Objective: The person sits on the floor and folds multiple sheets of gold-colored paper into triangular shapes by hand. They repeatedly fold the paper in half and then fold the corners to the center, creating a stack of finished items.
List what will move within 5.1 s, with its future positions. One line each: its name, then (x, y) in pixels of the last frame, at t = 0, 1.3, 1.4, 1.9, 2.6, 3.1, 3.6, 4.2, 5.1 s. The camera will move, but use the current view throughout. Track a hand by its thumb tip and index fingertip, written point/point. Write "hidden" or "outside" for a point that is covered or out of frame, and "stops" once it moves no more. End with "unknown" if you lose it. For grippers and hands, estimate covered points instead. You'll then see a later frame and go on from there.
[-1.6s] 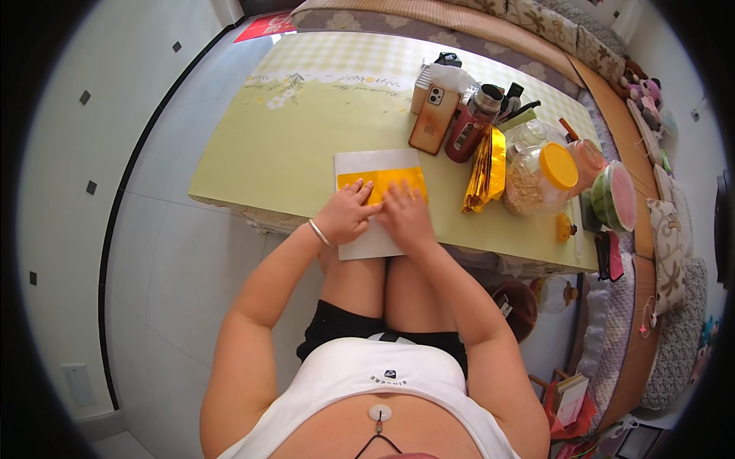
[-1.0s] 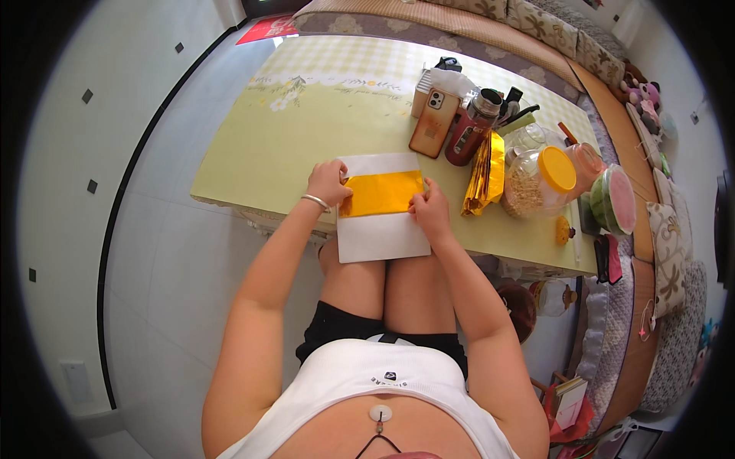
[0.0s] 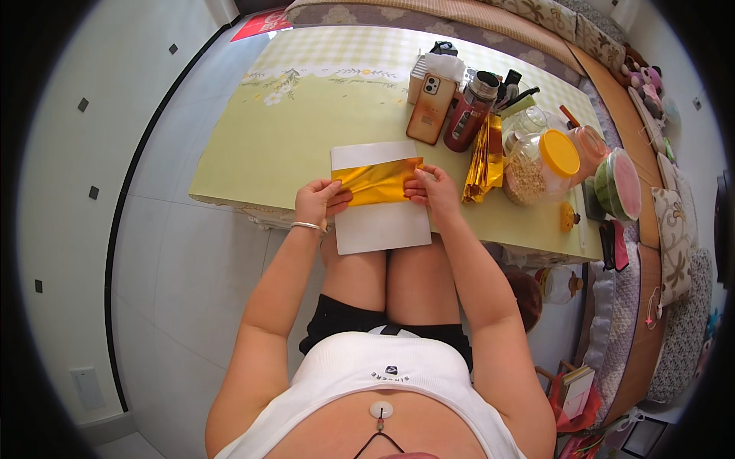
gold foil paper sheet: (377, 182) (382, 202) (381, 202) (377, 204) (371, 194) (375, 195) (373, 190) (369, 190) (366, 190)
left hand: (337, 182)/(338, 183) (343, 203)/(338, 196) (349, 200)/(350, 187) (322, 220)/(338, 202) (361, 206)/(373, 208) (370, 237)/(369, 215) (352, 192)/(346, 191) (339, 193)/(332, 179) (389, 232)/(376, 189)
right hand: (417, 169)/(417, 172) (421, 202)/(428, 201) (421, 201)/(427, 190) (419, 220)/(416, 201) (426, 226)/(420, 197) (395, 227)/(396, 225) (395, 183)/(405, 184) (389, 175)/(400, 174) (390, 175)/(395, 159)

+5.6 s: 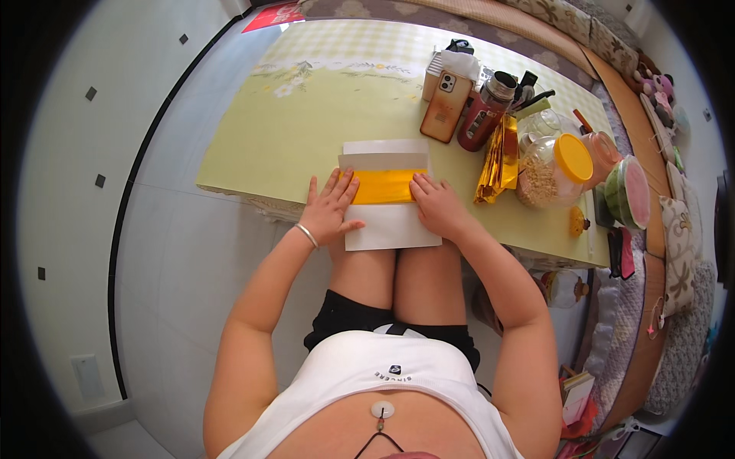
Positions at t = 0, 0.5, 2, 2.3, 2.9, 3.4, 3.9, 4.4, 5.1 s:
gold foil paper sheet: (384, 186) (365, 181) (372, 196) (384, 204) (379, 203) (382, 199) (379, 196) (380, 194) (378, 201)
left hand: (363, 221)/(354, 177) (388, 203)/(383, 202) (335, 207)/(349, 195) (361, 225)/(365, 217) (349, 234)/(365, 202) (343, 225)/(360, 211) (348, 204)/(343, 202) (350, 202)/(345, 202) (362, 199)/(349, 187)
right hand: (422, 203)/(415, 182) (406, 199)/(405, 193) (389, 243)/(377, 215) (401, 219)/(402, 209) (380, 233)/(377, 213) (375, 224)/(371, 213) (375, 207)/(383, 208) (378, 211)/(372, 195) (399, 190)/(396, 178)

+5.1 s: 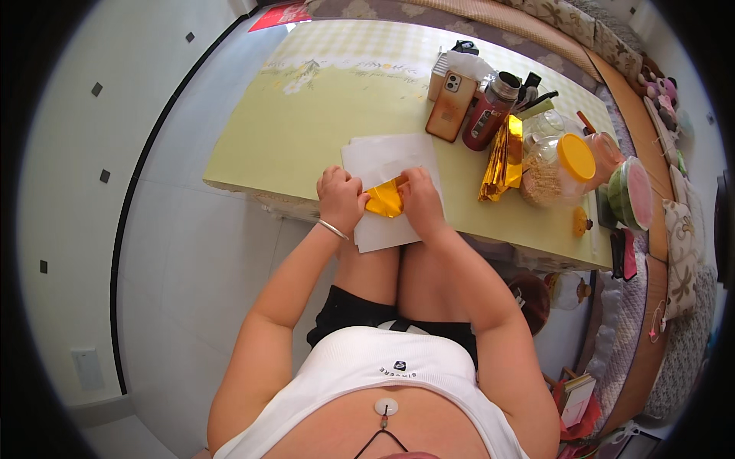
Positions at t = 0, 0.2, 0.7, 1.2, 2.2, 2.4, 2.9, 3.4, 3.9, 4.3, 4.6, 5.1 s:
gold foil paper sheet: (385, 199) (387, 197) (394, 197) (390, 196) (392, 195) (390, 192) (379, 171) (384, 186) (525, 151) (563, 189) (547, 205) (520, 202)
folded gold foil piece: hidden hidden hidden hidden hidden hidden hidden hidden hidden (510, 148) (507, 142) (486, 153)
left hand: (368, 196)/(356, 184) (366, 194)/(353, 179) (366, 213)/(373, 195) (384, 230)/(382, 200) (362, 206)/(367, 193) (357, 200)/(362, 190) (341, 182)/(342, 178) (345, 188)/(347, 183) (400, 191)/(401, 179) (512, 184)/(503, 155) (499, 167)/(494, 159) (455, 157)/(451, 152)
right hand: (405, 187)/(402, 176) (406, 182)/(405, 179) (412, 197)/(404, 174) (416, 198)/(411, 171) (416, 200)/(411, 172) (415, 197)/(412, 173) (415, 175)/(414, 173) (421, 193)/(418, 191) (551, 201)/(554, 187) (572, 236)/(578, 225) (553, 235)/(559, 224) (528, 237)/(531, 230)

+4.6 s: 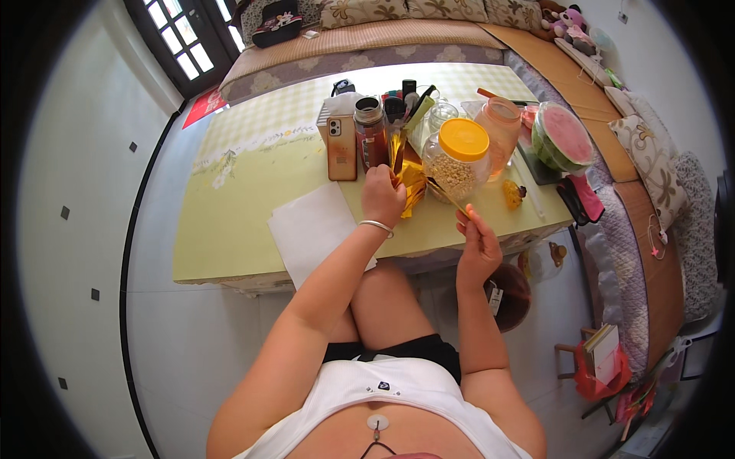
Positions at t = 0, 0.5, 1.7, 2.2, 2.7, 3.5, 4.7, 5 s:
gold foil paper sheet: (449, 197) (420, 208) (321, 247) (325, 205) (313, 235) (312, 242) (319, 240) (323, 240)
folded gold foil piece: (399, 157) (382, 177) (310, 226) (318, 228) hidden hidden hidden hidden
left hand: (400, 183)/(391, 179) (355, 193)/(350, 191) (300, 247)/(296, 216) (315, 250)/(315, 234) (312, 274)/(307, 262) (292, 257)/(294, 251) (307, 255)/(300, 234) (328, 270)/(307, 238)
right hand: (469, 222)/(470, 210) (443, 235)/(442, 228) (346, 257)/(340, 252) (352, 233)/(346, 222) (330, 252)/(321, 244) (331, 212)/(327, 216) (323, 254)/(320, 222) (328, 250)/(330, 214)

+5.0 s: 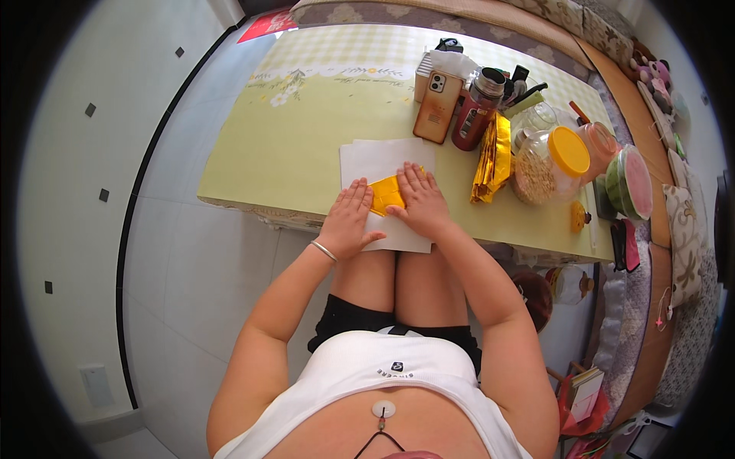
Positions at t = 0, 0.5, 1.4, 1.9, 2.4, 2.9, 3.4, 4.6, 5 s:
gold foil paper sheet: (386, 195) (387, 191) (450, 145) (485, 144) (486, 139) hidden hidden hidden hidden
stack of folded gold papers: (491, 158) (491, 158) (491, 158) (491, 158) (490, 171) (480, 159) (486, 158) (486, 158) (472, 171)
left hand: (383, 228)/(370, 187) (374, 185)/(365, 173) (440, 135)/(435, 127) (478, 140)/(477, 135) (479, 148)/(471, 140) (472, 154)/(467, 155) (477, 153)/(473, 153) (482, 158)/(477, 159) (469, 172)/(470, 166)
right hand: (387, 207)/(400, 170) (389, 200)/(404, 166) (481, 181)/(496, 163) (470, 187)/(486, 172) (498, 193)/(507, 178) (484, 185)/(487, 171) (490, 188)/(491, 173) (491, 190)/(492, 174) (506, 187)/(494, 178)

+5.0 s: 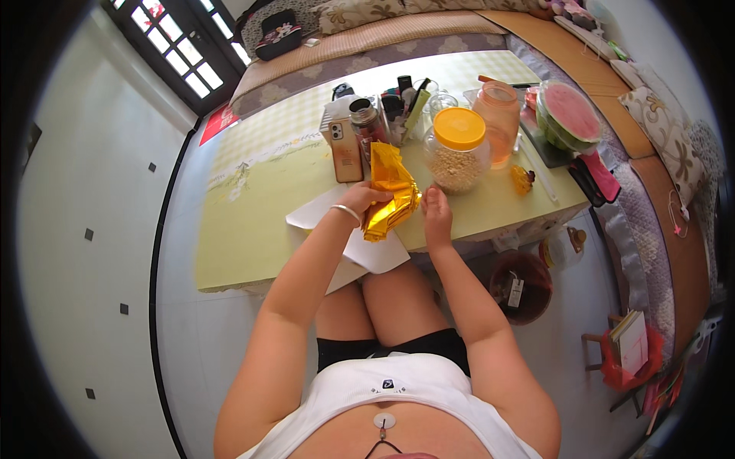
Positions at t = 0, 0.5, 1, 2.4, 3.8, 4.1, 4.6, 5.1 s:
stack of folded gold papers: (390, 193) (348, 218) (312, 232) (297, 232) (329, 250) (346, 253) (371, 290) (382, 387)
left hand: (390, 194)/(393, 188) (376, 230)/(359, 200) (337, 240)/(332, 233) (333, 230)/(323, 222) (338, 285)/(317, 253) (338, 290)/(321, 269) (357, 299)/(333, 273) (359, 313)/(328, 287)
right hand: (431, 190)/(423, 187) (373, 219)/(373, 202) (388, 214)/(397, 186) (349, 208)/(340, 183) (375, 214)/(378, 209) (402, 210)/(395, 205) (442, 232)/(419, 223) (452, 268)/(443, 272)

